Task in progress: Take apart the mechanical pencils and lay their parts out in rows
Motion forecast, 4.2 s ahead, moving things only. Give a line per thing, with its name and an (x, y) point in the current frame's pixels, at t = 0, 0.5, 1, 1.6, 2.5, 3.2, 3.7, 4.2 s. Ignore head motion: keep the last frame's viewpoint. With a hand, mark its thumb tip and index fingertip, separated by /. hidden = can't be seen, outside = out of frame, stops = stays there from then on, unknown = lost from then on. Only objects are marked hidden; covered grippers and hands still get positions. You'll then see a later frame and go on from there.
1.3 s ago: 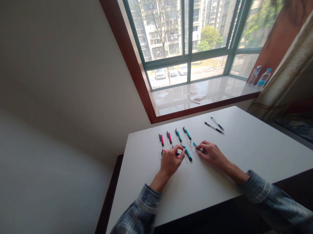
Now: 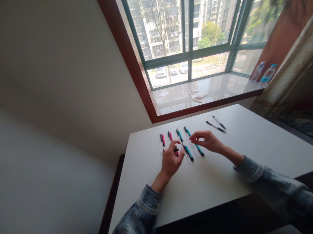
black pencil clip piece: (176, 150) (177, 146) (179, 148) (180, 146) (192, 142) (194, 144) stops
left hand: (182, 150)/(181, 146) (178, 147)/(180, 146) (182, 149)/(183, 144) (185, 147)/(184, 146) (181, 144)/(179, 141) (182, 146)/(183, 146) (182, 146)/(184, 146) (180, 148)/(183, 148)
right hand: (192, 142)/(190, 141) (195, 142)/(191, 139) (197, 148)/(193, 147) (195, 144)/(194, 144) (196, 147)/(192, 147) (197, 148)/(194, 149) (198, 147)/(196, 148) (203, 144)/(202, 145)

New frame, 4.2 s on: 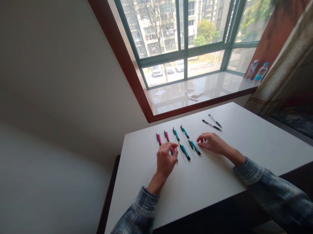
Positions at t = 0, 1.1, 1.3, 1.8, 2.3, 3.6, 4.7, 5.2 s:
right hand: (199, 143)/(198, 144) (197, 142)/(194, 143) (191, 139)/(187, 142) (188, 137)/(185, 142) (188, 140)/(187, 144) (189, 144)/(190, 148) (188, 141)/(189, 145) (194, 127)/(192, 127)

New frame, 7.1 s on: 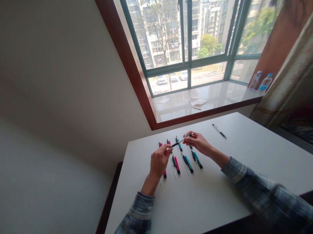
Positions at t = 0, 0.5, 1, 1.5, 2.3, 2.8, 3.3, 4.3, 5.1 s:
clear and black pen barrel: (182, 140) (183, 139) (181, 146) (180, 152) (180, 150) (181, 149) (182, 150) stops
left hand: (172, 149)/(172, 149) (174, 150)/(172, 157) (167, 144)/(168, 153) (166, 144)/(170, 142) (167, 144)/(167, 143) (169, 145)/(169, 144) (169, 145)/(168, 145) (171, 145)/(176, 143) (171, 144)/(175, 147)
right hand: (185, 139)/(186, 138) (186, 137)/(184, 137) (184, 147)/(183, 147) (182, 155)/(179, 158) (177, 154)/(176, 156) (176, 154)/(177, 153) (176, 155)/(177, 153) (178, 149)/(176, 156) (176, 149)/(175, 158)

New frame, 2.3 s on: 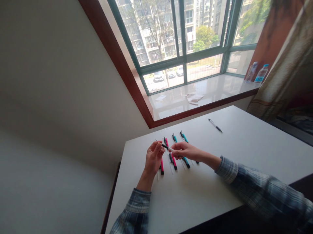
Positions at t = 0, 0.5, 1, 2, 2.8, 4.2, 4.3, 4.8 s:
left hand: (161, 144)/(162, 143) (163, 145)/(164, 143) (163, 144)/(162, 145) (165, 145)/(171, 141) (165, 143)/(170, 146) (166, 143)/(168, 141) (165, 142)/(171, 140) (168, 145)/(165, 149)

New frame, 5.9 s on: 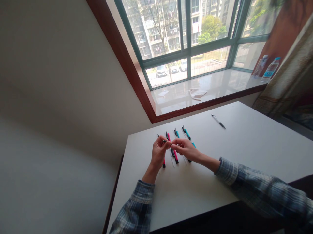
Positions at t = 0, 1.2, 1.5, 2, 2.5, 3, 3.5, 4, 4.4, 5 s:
clear and black pen barrel: (176, 146) (177, 144) (176, 145) (180, 142) (188, 137) (196, 135) (196, 135) (187, 145) (198, 128) (197, 129)
black pen grip: (165, 142) (167, 139) (168, 140) (162, 138) (154, 140) (168, 144) (170, 146) (176, 147) hidden hidden
thin pen refill: hidden hidden hidden (169, 141) (179, 133) (192, 135) stops
left hand: (170, 142)/(167, 144) (167, 138)/(168, 138) (172, 141)/(173, 142) (162, 136)/(163, 137) (152, 136)/(153, 137) (172, 143)/(172, 144) (175, 144)/(175, 146) (180, 149)/(180, 150) (182, 152)/(181, 153) (184, 153)/(182, 154)
right hand: (171, 146)/(171, 149) (173, 142)/(174, 145) (173, 143)/(174, 146) (173, 143)/(173, 145) (183, 136)/(184, 138) (195, 136)/(197, 139) (194, 136)/(197, 138) (179, 149)/(179, 147) (191, 127)/(192, 128) (192, 130)/(192, 130)

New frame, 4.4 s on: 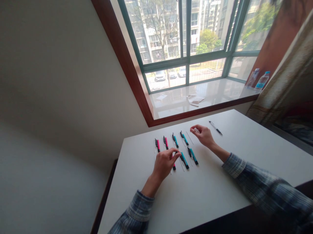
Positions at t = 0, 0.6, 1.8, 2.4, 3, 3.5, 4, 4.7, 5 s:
clear and black pen barrel: (197, 131) (196, 132) (193, 135) (195, 133) (195, 131) (180, 145) (182, 144) (187, 131) (198, 128)
left hand: (181, 154)/(179, 156) (183, 155)/(180, 156) (170, 145)/(172, 138) (174, 149)/(178, 141) (171, 148)/(177, 143) (175, 148)/(175, 147) (178, 150)/(176, 152) stops
right hand: (191, 129)/(191, 131) (190, 133)/(190, 132) (186, 137)/(187, 138) (192, 134)/(192, 134) (191, 131)/(188, 131) (181, 147)/(176, 142) (181, 145)/(179, 140) (189, 129)/(187, 128) (198, 129)/(195, 128)

